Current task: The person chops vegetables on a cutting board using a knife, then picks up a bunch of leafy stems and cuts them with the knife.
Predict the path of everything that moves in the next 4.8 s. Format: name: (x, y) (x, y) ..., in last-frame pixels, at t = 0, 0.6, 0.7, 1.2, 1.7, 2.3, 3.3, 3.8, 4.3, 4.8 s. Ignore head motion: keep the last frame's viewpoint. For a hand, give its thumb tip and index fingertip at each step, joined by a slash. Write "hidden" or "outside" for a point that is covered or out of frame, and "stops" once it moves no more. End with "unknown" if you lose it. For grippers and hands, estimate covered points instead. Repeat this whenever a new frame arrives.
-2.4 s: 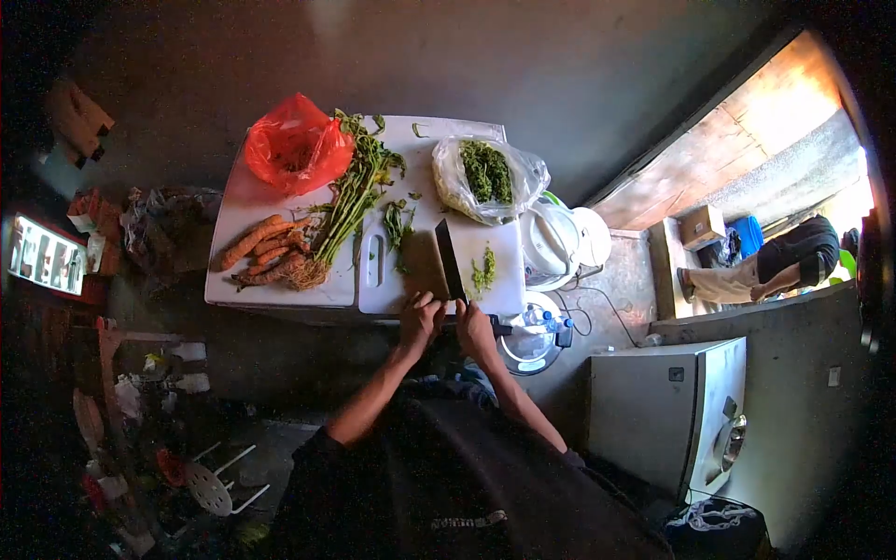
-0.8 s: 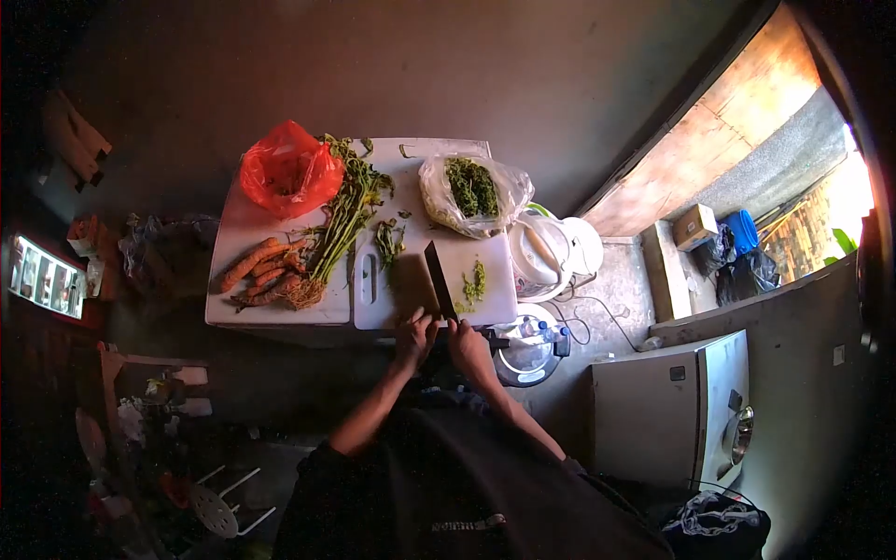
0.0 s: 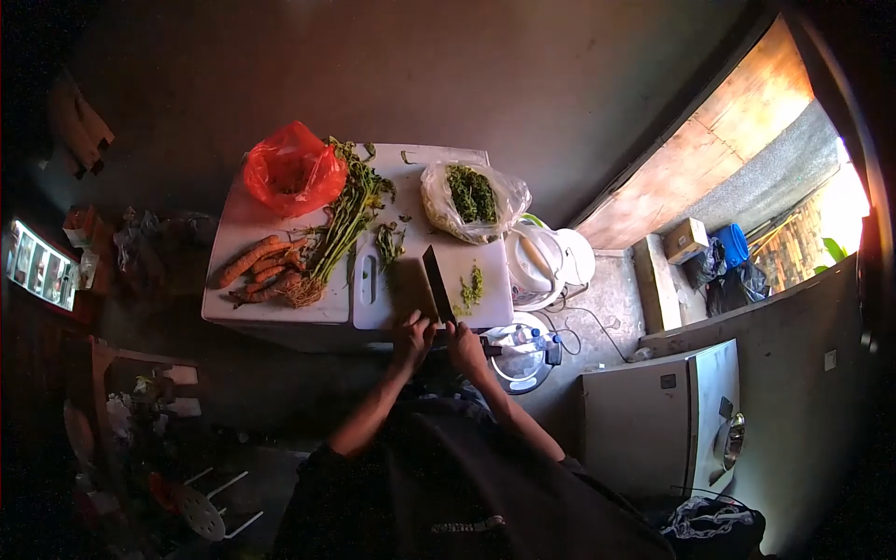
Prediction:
cleaver knife: (438, 286) (446, 286) (438, 293) (461, 284) (458, 293) (467, 275) (481, 293) (489, 285) (479, 268) (485, 269)
left hand: (434, 323)/(429, 320) (418, 324)/(418, 317) (405, 320)/(405, 314) (398, 317)/(394, 311) (398, 318)/(395, 311) (393, 310)/(387, 304) (401, 275)/(398, 273) (382, 270)/(377, 268) (380, 270)/(379, 277) (388, 251)/(382, 252)
right hand: (448, 324)/(456, 335) (461, 325)/(468, 341) (456, 331)/(462, 345) (480, 318)/(486, 329) (483, 327)/(489, 337) (490, 305)/(494, 324) (496, 332)/(494, 348) (505, 324)/(505, 340) (496, 304)/(496, 323) (496, 305)/(495, 323)

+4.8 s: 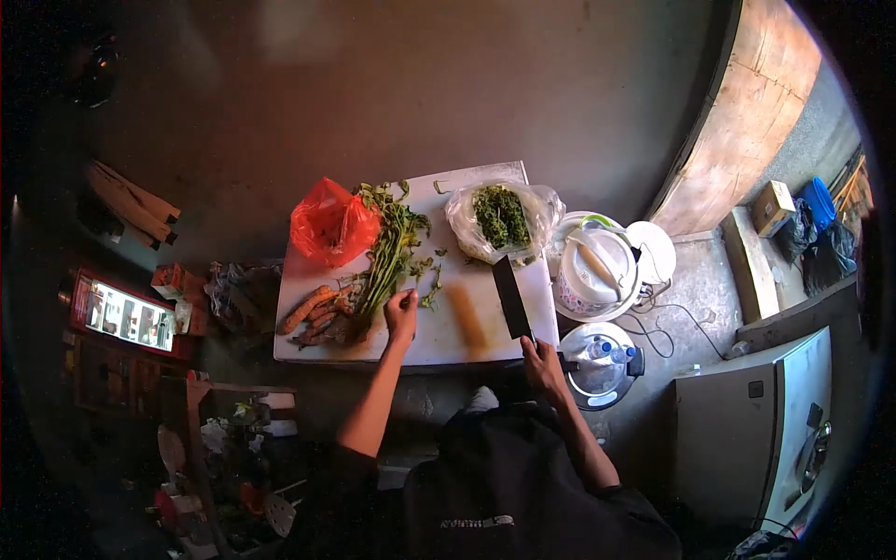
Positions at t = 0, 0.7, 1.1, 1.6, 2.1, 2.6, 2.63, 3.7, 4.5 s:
cleaver knife: (511, 300) (503, 308) (495, 301) (514, 306) (528, 307) (516, 313) (517, 313) (500, 333) (488, 302)
small bunch of leafy stems: (427, 287) (427, 279) (429, 284) (428, 285) (429, 298) (431, 303) (433, 301) (484, 328) (481, 327)
left hand: (416, 292)/(414, 292) (431, 303)/(428, 300) (436, 311)/(433, 311) (435, 315)/(442, 302) (438, 310)/(439, 303) (440, 312)/(439, 308) (441, 312)/(440, 308) (481, 333)/(480, 331) (479, 333)/(478, 331)
right hand: (523, 338)/(528, 355) (518, 346)/(521, 362) (506, 341)/(507, 354) (517, 347)/(521, 365) (532, 351)/(541, 367) (522, 358)/(525, 367) (522, 359)/(526, 368) (520, 373)/(525, 387) (505, 337)/(511, 349)

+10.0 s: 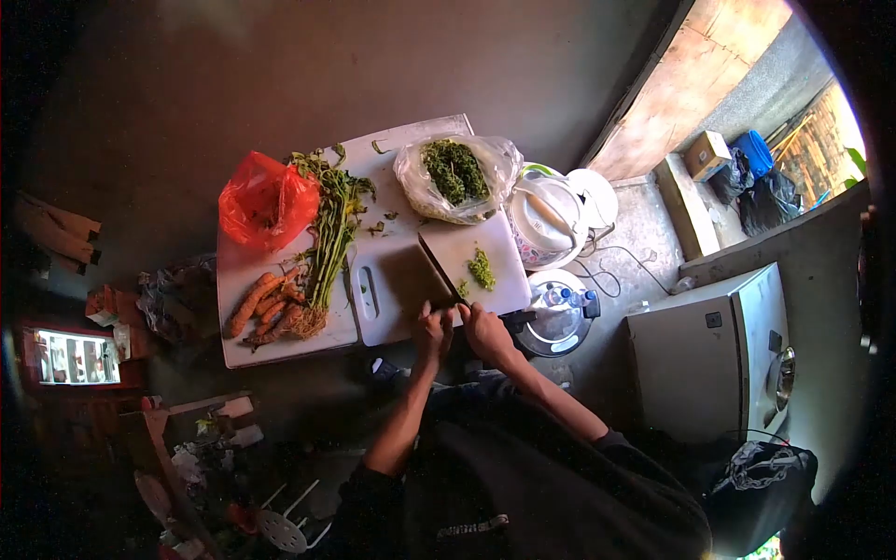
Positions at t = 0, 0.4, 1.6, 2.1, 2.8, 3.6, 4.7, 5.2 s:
cleaver knife: (440, 270) (440, 272) (439, 278) (433, 275) (431, 271) (432, 275) (432, 276) (427, 286)

